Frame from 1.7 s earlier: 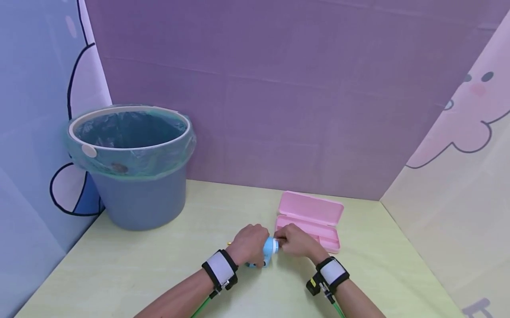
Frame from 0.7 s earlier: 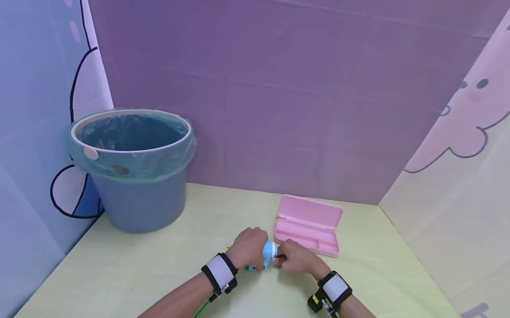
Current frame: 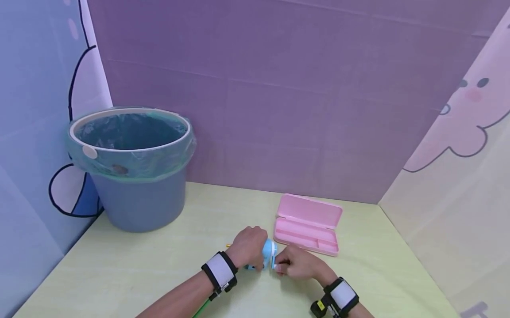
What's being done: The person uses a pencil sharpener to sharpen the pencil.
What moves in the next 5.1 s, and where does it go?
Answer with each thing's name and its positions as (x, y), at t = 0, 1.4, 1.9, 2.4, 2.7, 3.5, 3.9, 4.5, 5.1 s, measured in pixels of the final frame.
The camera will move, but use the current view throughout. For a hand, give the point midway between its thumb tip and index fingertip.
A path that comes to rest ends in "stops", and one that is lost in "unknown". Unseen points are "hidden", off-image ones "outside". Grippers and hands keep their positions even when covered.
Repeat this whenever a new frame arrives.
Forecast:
right hand: (277, 264) (281, 264) (280, 261) (280, 251) (281, 249) (282, 243) (282, 232) (279, 232) (276, 235)

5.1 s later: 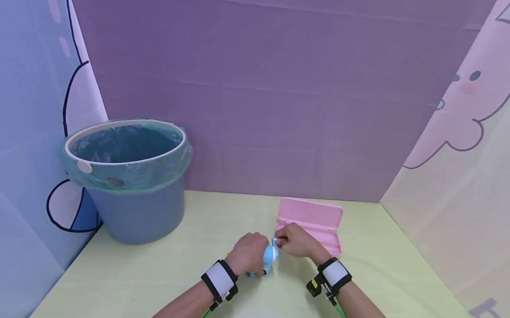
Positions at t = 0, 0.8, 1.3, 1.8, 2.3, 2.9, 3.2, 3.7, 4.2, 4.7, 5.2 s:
right hand: (277, 239) (279, 255) (278, 261) (278, 267) (279, 269) (282, 270) (283, 270) (283, 266) (282, 259) (281, 253) (280, 245)

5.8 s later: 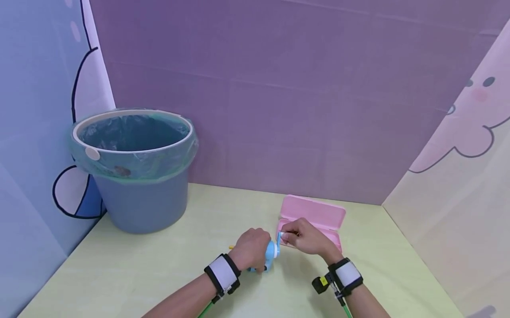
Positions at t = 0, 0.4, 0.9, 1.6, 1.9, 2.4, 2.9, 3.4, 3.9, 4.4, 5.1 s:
right hand: (282, 235) (281, 234) (280, 234) (276, 243) (278, 247) (279, 253) (278, 261) (278, 265) (280, 268) (282, 267) (284, 264)

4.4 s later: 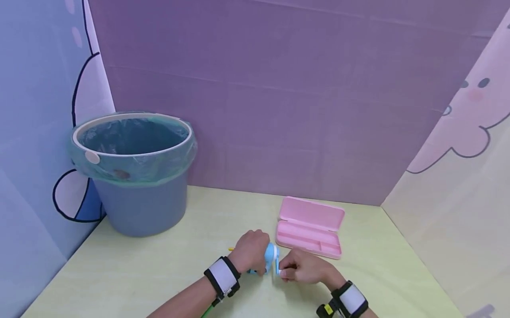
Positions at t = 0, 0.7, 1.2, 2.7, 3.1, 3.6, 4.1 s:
right hand: (281, 268) (283, 266) (282, 262) (281, 237) (280, 236) (278, 237) (274, 241)

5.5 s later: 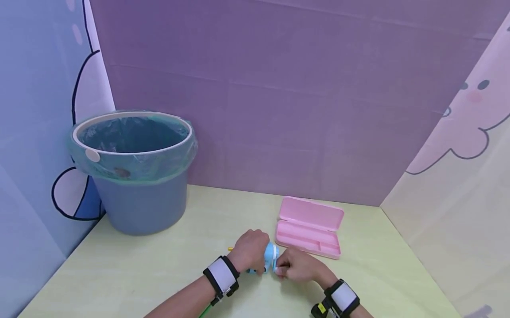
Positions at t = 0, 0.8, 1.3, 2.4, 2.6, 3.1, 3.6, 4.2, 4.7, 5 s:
right hand: (275, 268) (281, 268) (281, 264) (281, 248) (281, 245) (280, 235) (278, 235) (277, 237) (277, 250) (278, 256)

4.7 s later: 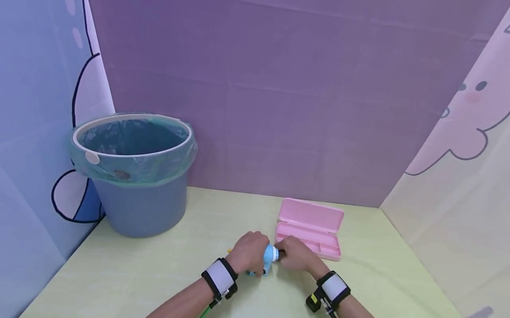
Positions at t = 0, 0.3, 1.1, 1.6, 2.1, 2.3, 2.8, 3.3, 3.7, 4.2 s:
right hand: (277, 251) (277, 257) (277, 270) (282, 270) (282, 264) (281, 262) (281, 254) (280, 247) (280, 238) (278, 237)

